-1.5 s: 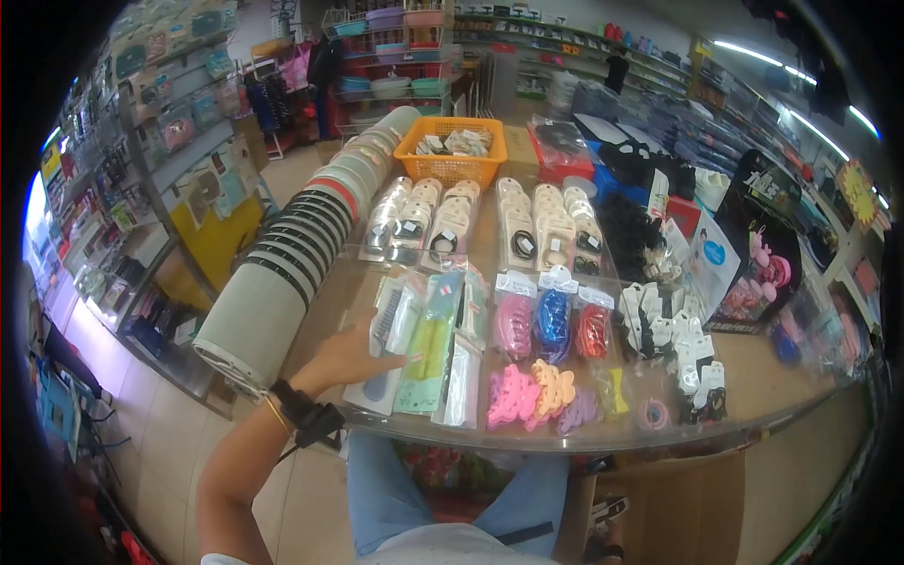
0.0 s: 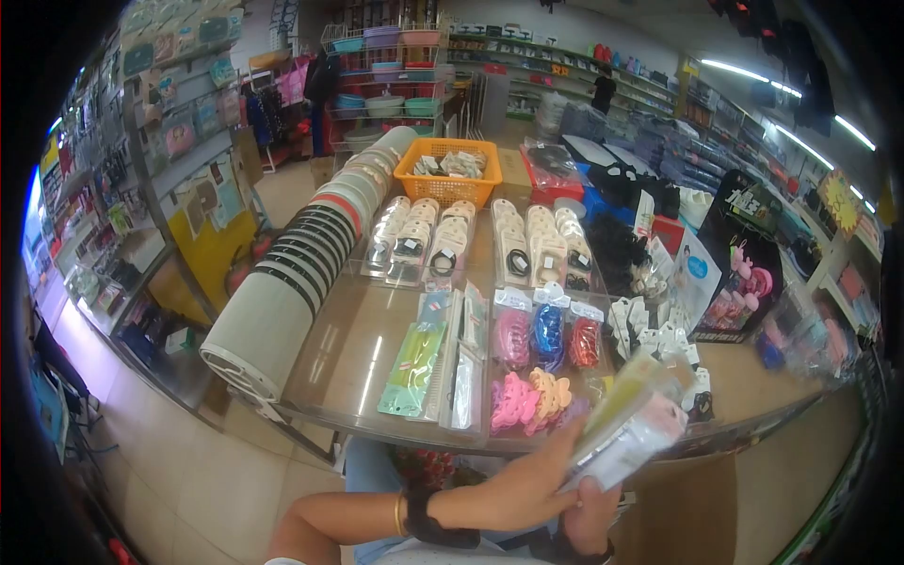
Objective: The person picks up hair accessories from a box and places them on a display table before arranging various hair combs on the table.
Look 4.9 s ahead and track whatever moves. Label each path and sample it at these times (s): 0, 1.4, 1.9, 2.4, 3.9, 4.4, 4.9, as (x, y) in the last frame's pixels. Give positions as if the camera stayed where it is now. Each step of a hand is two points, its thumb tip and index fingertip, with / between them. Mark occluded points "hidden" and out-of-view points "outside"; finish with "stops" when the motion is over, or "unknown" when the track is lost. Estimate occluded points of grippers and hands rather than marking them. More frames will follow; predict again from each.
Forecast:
bundle of assorted packaged combs with yellow comb: (626, 424) hidden hidden hidden hidden (604, 521) hidden
bundle of packaged combs with green and black combs: (438, 353) (438, 353) (447, 351) (446, 353) (436, 345) (457, 340) (667, 495)
left hand: (587, 487)/(575, 413) (441, 349)/(413, 324) (468, 337)/(449, 329) (475, 337)/(426, 331) (442, 331)/(422, 306) (468, 319)/(449, 288) (677, 492)/(677, 446)
right hand: (583, 485)/(600, 442) (615, 521)/(607, 524) (619, 522)/(609, 528) unknown

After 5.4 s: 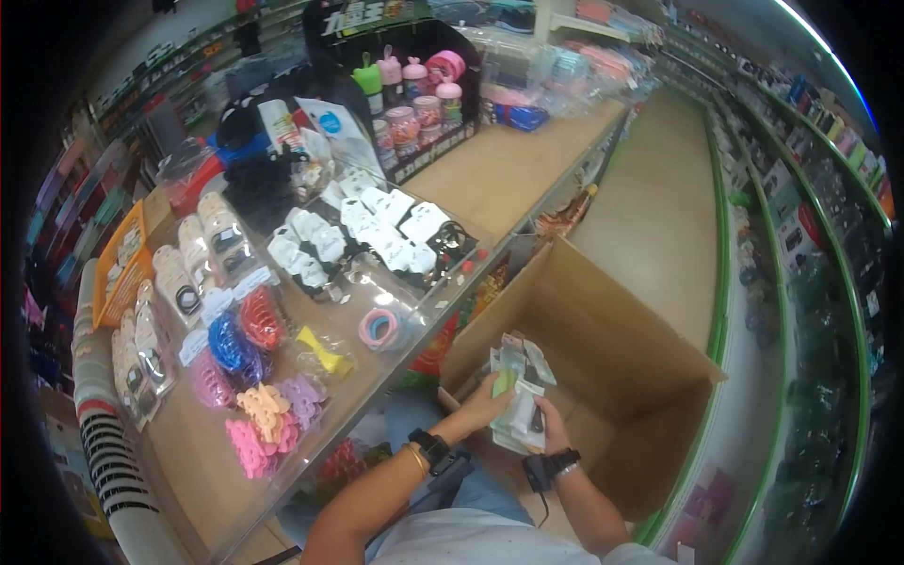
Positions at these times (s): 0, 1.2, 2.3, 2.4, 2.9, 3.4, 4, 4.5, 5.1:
bundle of assorted packaged combs with yellow comb: hidden hidden hidden hidden (510, 418) (510, 418) (502, 402) (498, 397) (502, 388)
bundle of packaged combs with green and black combs: (520, 391) (503, 383) (494, 383) stops
left hand: (510, 391)/(496, 372) (319, 495)/(325, 487) stops
right hand: (536, 397)/(521, 393) (503, 453)/(508, 437) (486, 472)/(484, 459) (480, 473)/(482, 459) (529, 425)/(544, 434) (498, 427)/(532, 424) (482, 404)/(514, 415) (497, 396)/(497, 400) (488, 395)/(488, 394)

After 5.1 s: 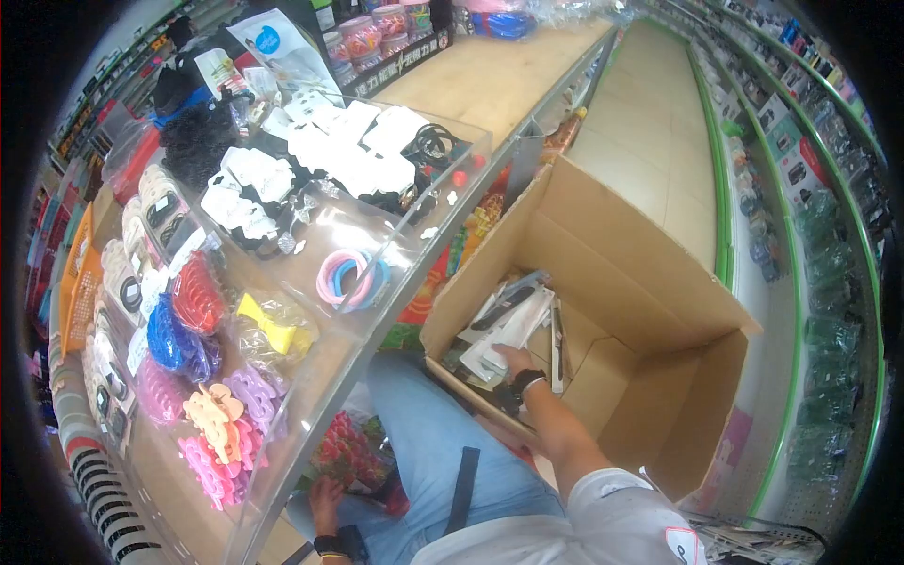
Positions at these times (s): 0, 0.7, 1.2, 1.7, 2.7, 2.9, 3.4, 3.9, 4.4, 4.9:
bundle of assorted packaged combs with yellow comb: (508, 333) (581, 322) (188, 448) (203, 420) (214, 413) (218, 423) (191, 477) (191, 472) (199, 437) (236, 410)
pink comb in panda packet: hidden (549, 312) (153, 472) (143, 538) (166, 535) stops
pale peach comb in clear packet: hidden (629, 302) (210, 387) (200, 375) (211, 382) (220, 391) (219, 438) (205, 472) (221, 490) (154, 509)
dark blue comb in white packet: hidden hidden hidden hidden hidden hidden (216, 476) (188, 479) (204, 449) (225, 413)
left hand: (325, 481)/(326, 476) (355, 482)/(351, 466) outside/(240, 564) (160, 563)/(143, 551) (197, 556)/(174, 537) (186, 564)/(159, 545) outside/(223, 559) outside outside outside
right hand: (494, 343)/(494, 342) (590, 412)/(566, 358) outside/(265, 488) (279, 536)/(246, 478) (300, 529)/(268, 462) (313, 535)/(276, 478) outside/(265, 508) outside/(252, 529) outside/(275, 514) (317, 538)/(299, 494)

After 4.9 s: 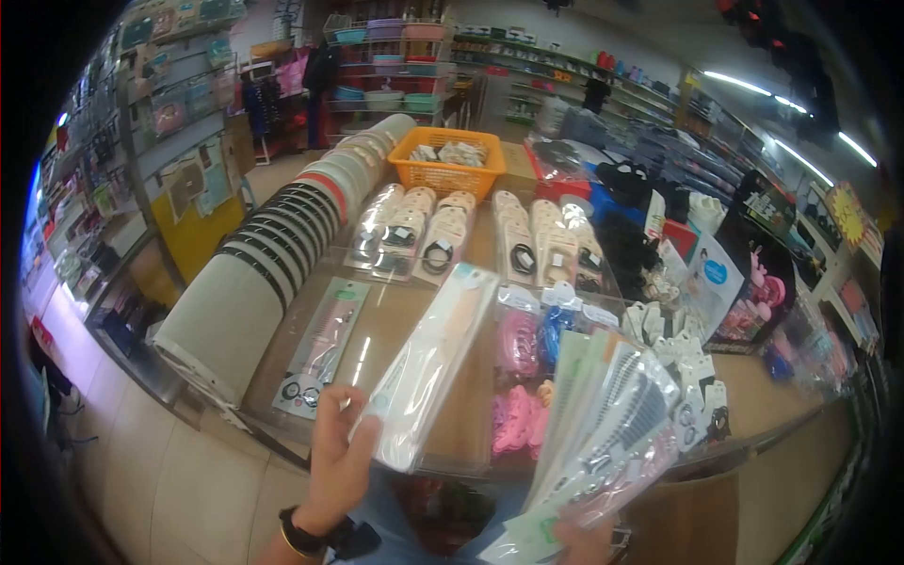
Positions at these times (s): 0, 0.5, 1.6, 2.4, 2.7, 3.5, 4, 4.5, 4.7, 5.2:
bundle of assorted packaged combs with yellow comb: (600, 431) (606, 432) (585, 438) (570, 438) (563, 456) (614, 451) (606, 458) (589, 464) (583, 454) (584, 454)
pale peach comb in clear packet: (429, 364) (370, 351) (380, 354) stops
pink comb in panda packet: (621, 487) (626, 487) (594, 489) (562, 490) (523, 457) (402, 357) (413, 370) (401, 365) stops
dark blue comb in white packet: (614, 431) (630, 433) (588, 441) (573, 435) (547, 511) (611, 472) (606, 479) (590, 485) (583, 477) (514, 407)
pale gray-blue comb in clear packet: hidden hidden hidden hidden hidden hidden hidden hidden (595, 390) (578, 453)
left hand: (371, 420)/(362, 404) (376, 417)/(366, 386) (481, 527)/(475, 498) (486, 514)/(488, 493) (405, 460)/(406, 461) (405, 432)/(392, 396) (417, 461)/(398, 416) (431, 469)/(414, 426) (480, 532)/(471, 502) (454, 494)/(439, 478)
right hand: (551, 523)/(561, 495) (567, 526)/(573, 499) (533, 531)/(553, 488) (517, 542)/(541, 488) (538, 534)/(566, 480) (573, 521)/(609, 478) (566, 528)/(604, 483) (550, 531)/(589, 482) (534, 533)/(574, 479) (540, 531)/(580, 473)

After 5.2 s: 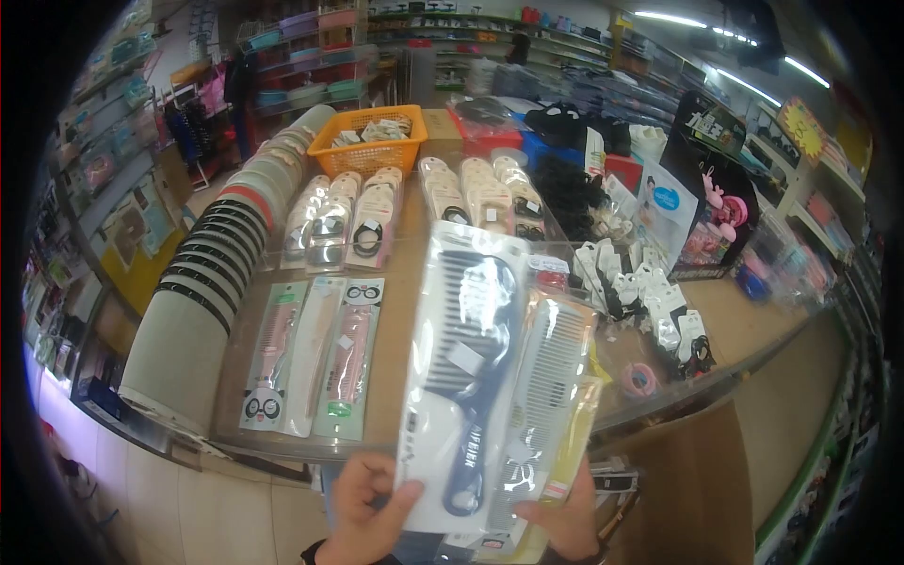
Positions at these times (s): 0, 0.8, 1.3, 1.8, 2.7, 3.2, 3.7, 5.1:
bundle of assorted packaged combs with yellow comb: (548, 417) (568, 414) (520, 417) (512, 424) (543, 418) (534, 418) (526, 417) (543, 319)
dark blue comb in white packet: (466, 379) (398, 358) stops
pale gray-blue comb in clear packet: (541, 417) (563, 414) (514, 431) (501, 438) (281, 339) (280, 351) (274, 349) (273, 336)
pink comb in panda packet: hidden hidden hidden (474, 391) (514, 431) (505, 433) (496, 435) (487, 351)
left hand: (414, 483)/(395, 469) (403, 429)/(399, 401) (442, 498)/(431, 464) (466, 518)/(447, 474) (293, 407)/(272, 361) (286, 398)/(282, 369) (290, 399)/(282, 380) (315, 416)/(304, 377)
right hand: (516, 507)/(550, 437) (549, 495)/(585, 434) (505, 518)/(537, 448) (493, 521)/(527, 451) (528, 499)/(556, 443) unknown

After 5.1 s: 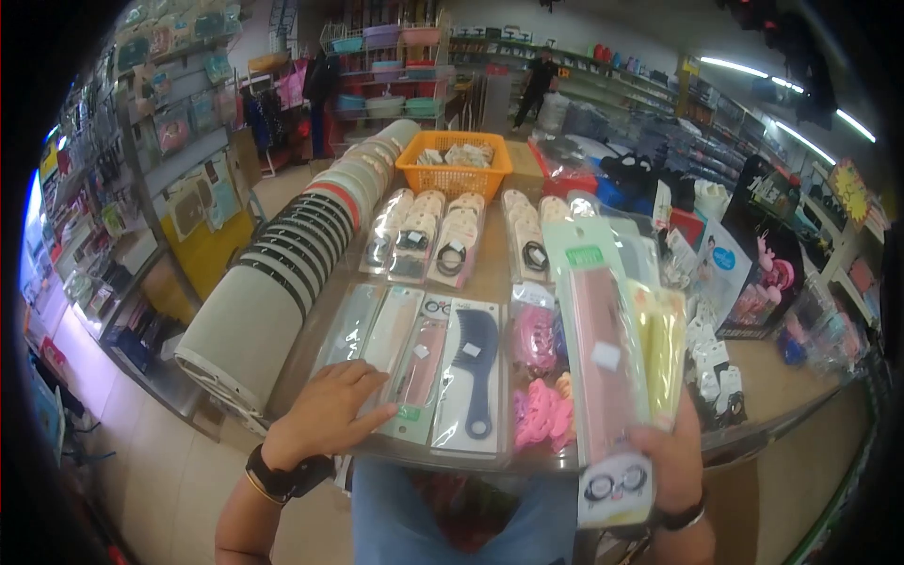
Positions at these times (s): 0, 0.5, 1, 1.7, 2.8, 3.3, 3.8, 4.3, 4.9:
bundle of assorted packaged combs with yellow comb: (621, 353) (543, 273) (558, 290) (562, 306) (545, 312) (547, 316) (545, 314) (547, 313) (562, 307)
pink comb in panda packet: (600, 367) (520, 267) (458, 243) (393, 357) (423, 315) stops
teal comb in panda packet: hidden hidden (524, 233) (530, 254) (497, 253) (496, 259) (495, 266) (495, 262) (421, 352)
left hand: (391, 413)/(384, 376) (486, 305)/(492, 303) (432, 267)/(433, 263) (372, 367)/(379, 339) (516, 293)/(518, 298) (506, 292)/(499, 288) (494, 287)/(496, 296) (479, 276)/(479, 280) (404, 330)/(401, 334)
right hand: (632, 435)/(645, 367) (544, 308)/(551, 260) (552, 301)/(552, 272) (561, 305)/(557, 274) (546, 316)/(535, 288) (543, 316)/(532, 291) (545, 316)/(532, 292) (547, 309)/(538, 279) (564, 299)/(559, 279)

